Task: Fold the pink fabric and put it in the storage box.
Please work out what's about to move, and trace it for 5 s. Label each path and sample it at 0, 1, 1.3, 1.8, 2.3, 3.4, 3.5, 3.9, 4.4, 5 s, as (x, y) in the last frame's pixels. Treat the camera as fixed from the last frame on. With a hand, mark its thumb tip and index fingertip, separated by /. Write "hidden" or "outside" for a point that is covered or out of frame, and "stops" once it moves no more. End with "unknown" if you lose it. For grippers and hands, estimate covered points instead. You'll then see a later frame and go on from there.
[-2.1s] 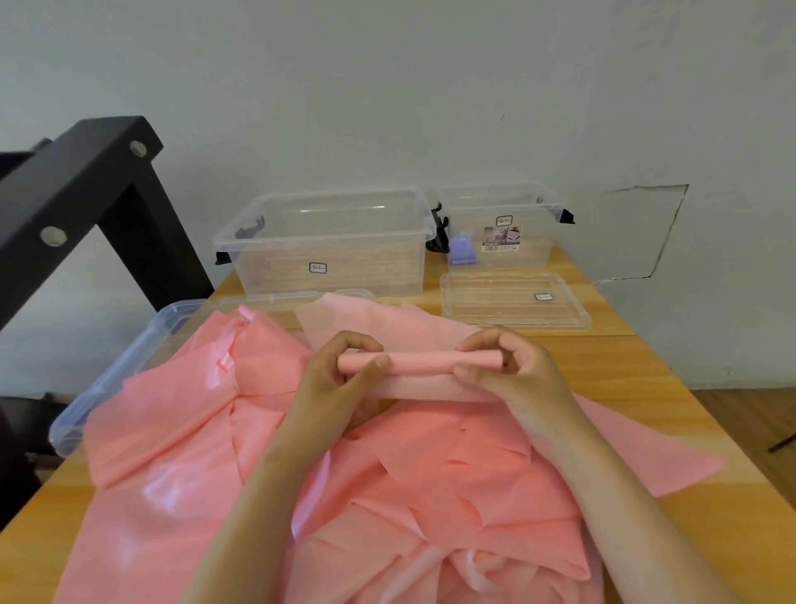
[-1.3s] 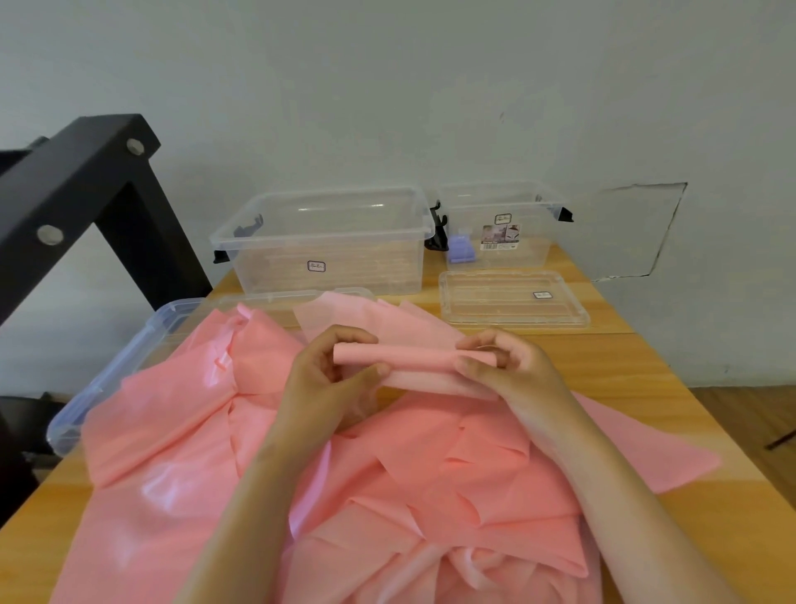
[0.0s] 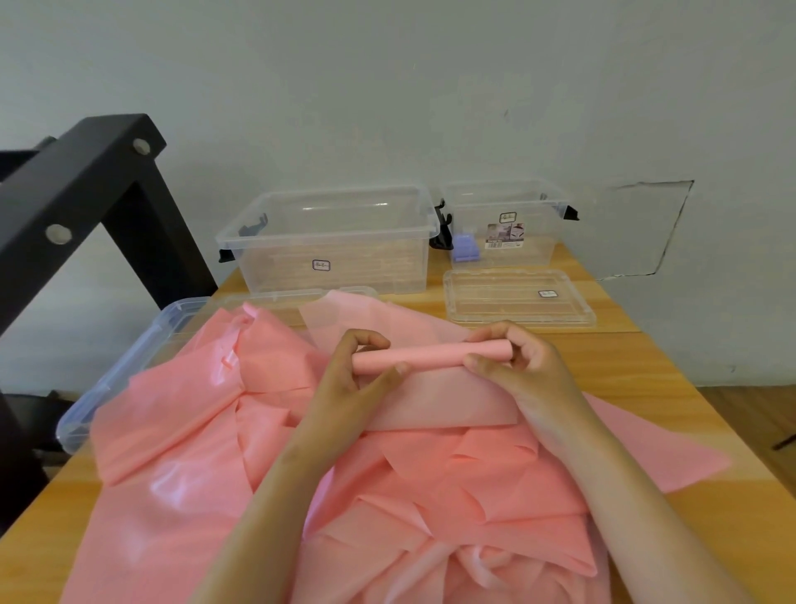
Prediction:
left hand: (403, 363)/(389, 347) (397, 352)/(383, 357) (393, 362)/(380, 342) (395, 365)/(380, 342) (402, 367)/(381, 346) (394, 357)/(388, 349) (394, 357)/(394, 353) (401, 366)/(400, 373) (399, 366)/(387, 358) (390, 354)/(385, 331)
right hand: (464, 361)/(468, 345) (467, 363)/(472, 345) (463, 359)/(471, 347) (464, 359)/(466, 347) (466, 360)/(467, 346) (468, 355)/(473, 344) (469, 360)/(478, 340) (473, 365)/(484, 338) (471, 356)/(480, 343) (462, 357)/(472, 317)

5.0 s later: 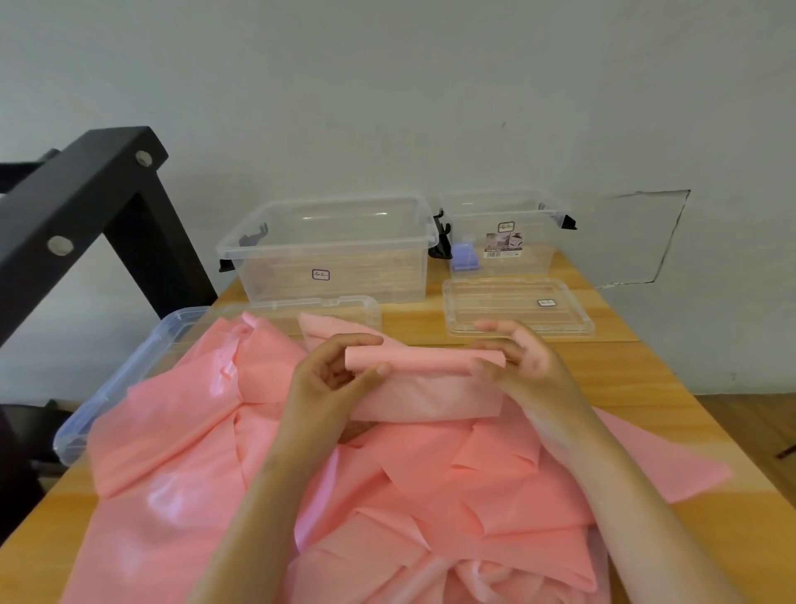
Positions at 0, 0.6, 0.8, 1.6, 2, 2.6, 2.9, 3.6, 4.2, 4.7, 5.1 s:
left hand: (388, 365)/(383, 342) (388, 372)/(376, 349) (392, 376)/(385, 349) (384, 365)/(383, 348) (397, 366)/(386, 358) (390, 372)/(381, 348) (384, 370)/(373, 349) (388, 363)/(381, 353) (389, 368)/(379, 350) (386, 363)/(376, 356) (393, 376)/(375, 359)
right hand: (460, 367)/(470, 327) (464, 366)/(471, 333) (467, 365)/(477, 351) (468, 362)/(469, 348) (472, 359)/(483, 338) (468, 368)/(474, 348) (463, 374)/(466, 336) (472, 358)/(486, 336) (467, 368)/(472, 345) (476, 352)/(489, 345) (468, 350)/(474, 320)

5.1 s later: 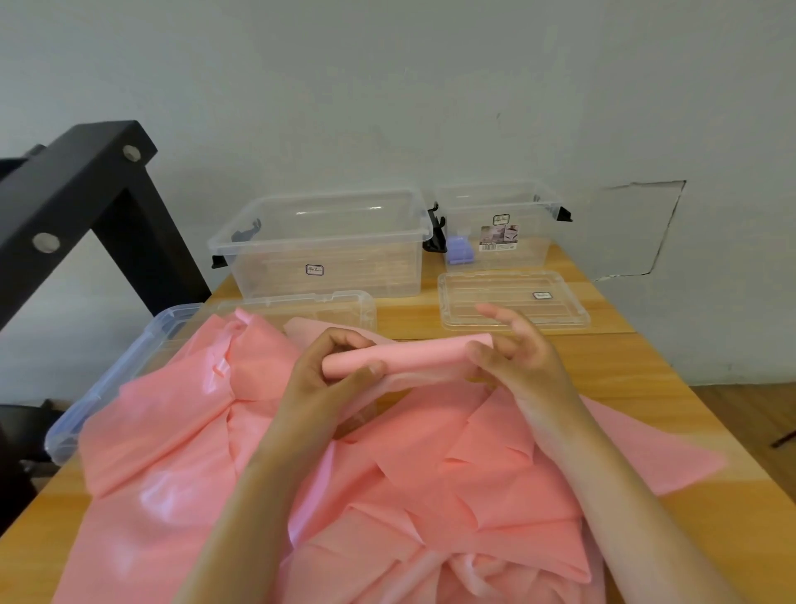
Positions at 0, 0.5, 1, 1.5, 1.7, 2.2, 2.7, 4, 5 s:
left hand: (385, 370)/(368, 353) (381, 369)/(367, 343) (385, 367)/(374, 351) (392, 369)/(368, 349) (388, 367)/(367, 344) (377, 363)/(358, 336) stops
right hand: (461, 343)/(467, 313) (458, 362)/(462, 350) (455, 374)/(462, 346) (450, 372)/(452, 345) (447, 357)/(454, 341) (447, 367)/(452, 344) (455, 366)/(454, 342) (451, 365)/(451, 337) (452, 359)/(456, 336)

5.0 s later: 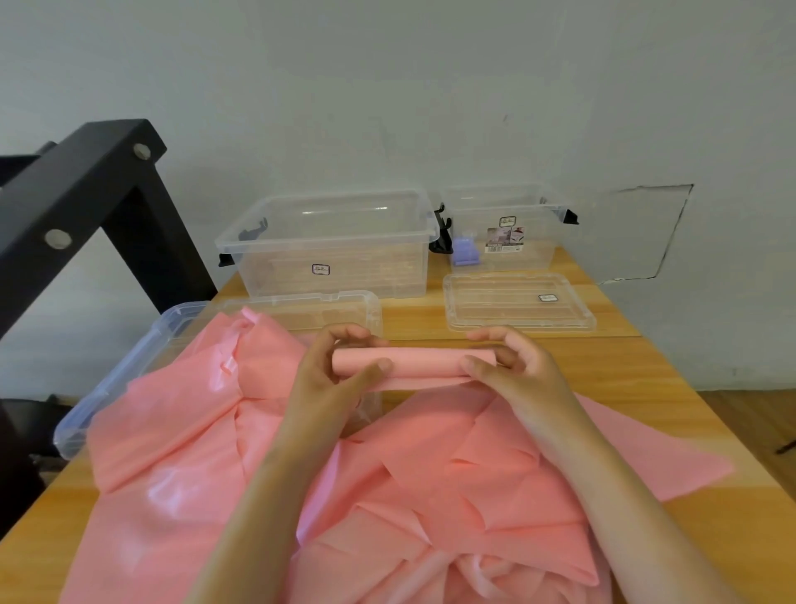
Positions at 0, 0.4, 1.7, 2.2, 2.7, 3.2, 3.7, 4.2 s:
pink fabric strip: (414, 364) (422, 367) (396, 214) (342, 184) (320, 186) (321, 240) (320, 249) (320, 246)
left hand: (388, 363)/(369, 337) (398, 366)/(379, 347) (341, 221)/(351, 219) (314, 185)/(316, 183) (293, 186)/(297, 190) (302, 237)/(302, 248) (304, 249)/(302, 256) (303, 250)/(307, 256)
right hand: (460, 361)/(464, 337) (464, 369)/(472, 333) (462, 212)/(466, 200) (380, 186)/(383, 181) (352, 186)/(357, 189) (346, 237)/(353, 241) stops

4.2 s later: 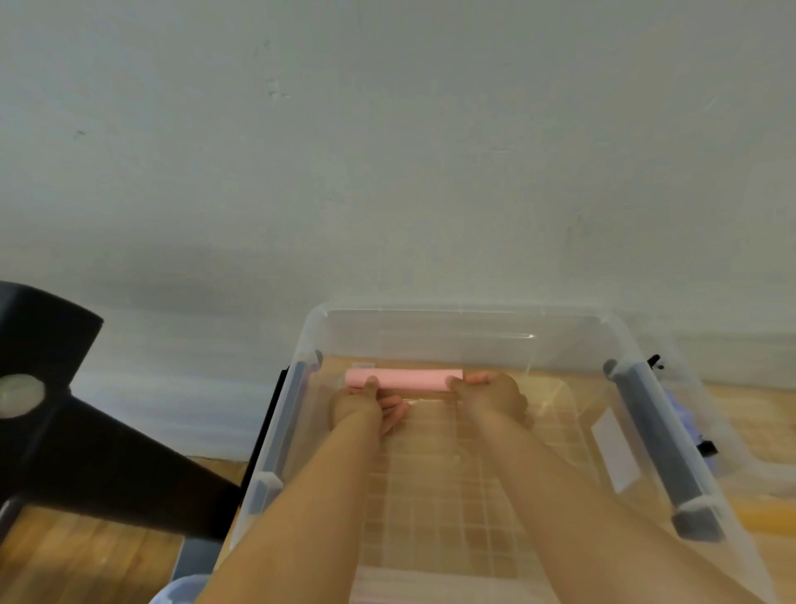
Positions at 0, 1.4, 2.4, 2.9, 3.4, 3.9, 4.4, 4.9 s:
pink fabric strip: (404, 379) (410, 405) stops
left hand: (376, 380)/(380, 387) (573, 594)/(503, 469) unknown
right hand: (449, 373)/(463, 387) (593, 574)/(568, 476) unknown

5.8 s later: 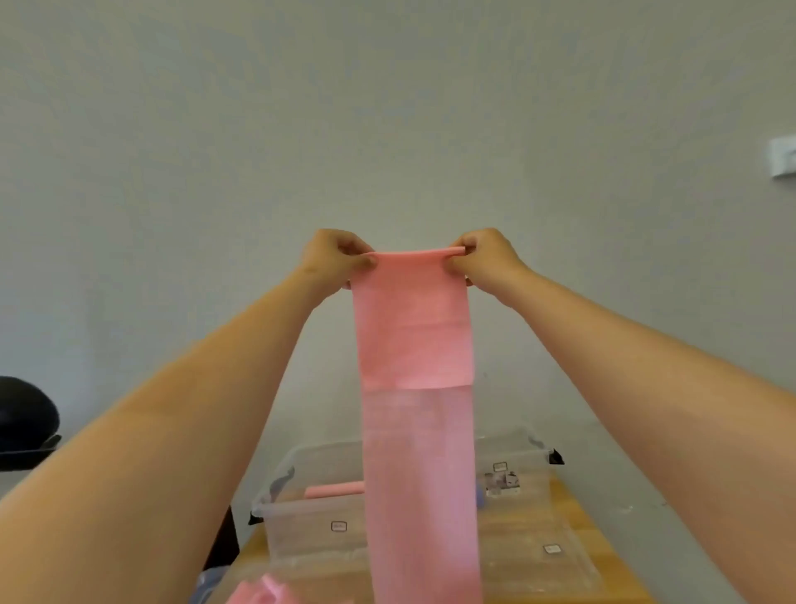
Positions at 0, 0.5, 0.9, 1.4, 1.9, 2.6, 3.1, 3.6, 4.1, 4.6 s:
pink fabric strip: (419, 436) (433, 577) outside outside outside (406, 456) (421, 537) outside outside outside
left hand: (369, 265)/(372, 261) (369, 446)/(373, 443) outside outside (386, 467)/(382, 462) (368, 262)/(362, 245) (370, 380)/(377, 366) (384, 590)/(400, 597) (389, 590)/(386, 578) (378, 477)/(379, 475)
right hand: (452, 266)/(445, 265) (460, 437)/(454, 431) outside outside (468, 452)/(460, 456) (448, 244)/(446, 244) (448, 358)/(446, 355) (479, 586)/(472, 593) (461, 586)/(452, 567) (464, 474)/(464, 478)

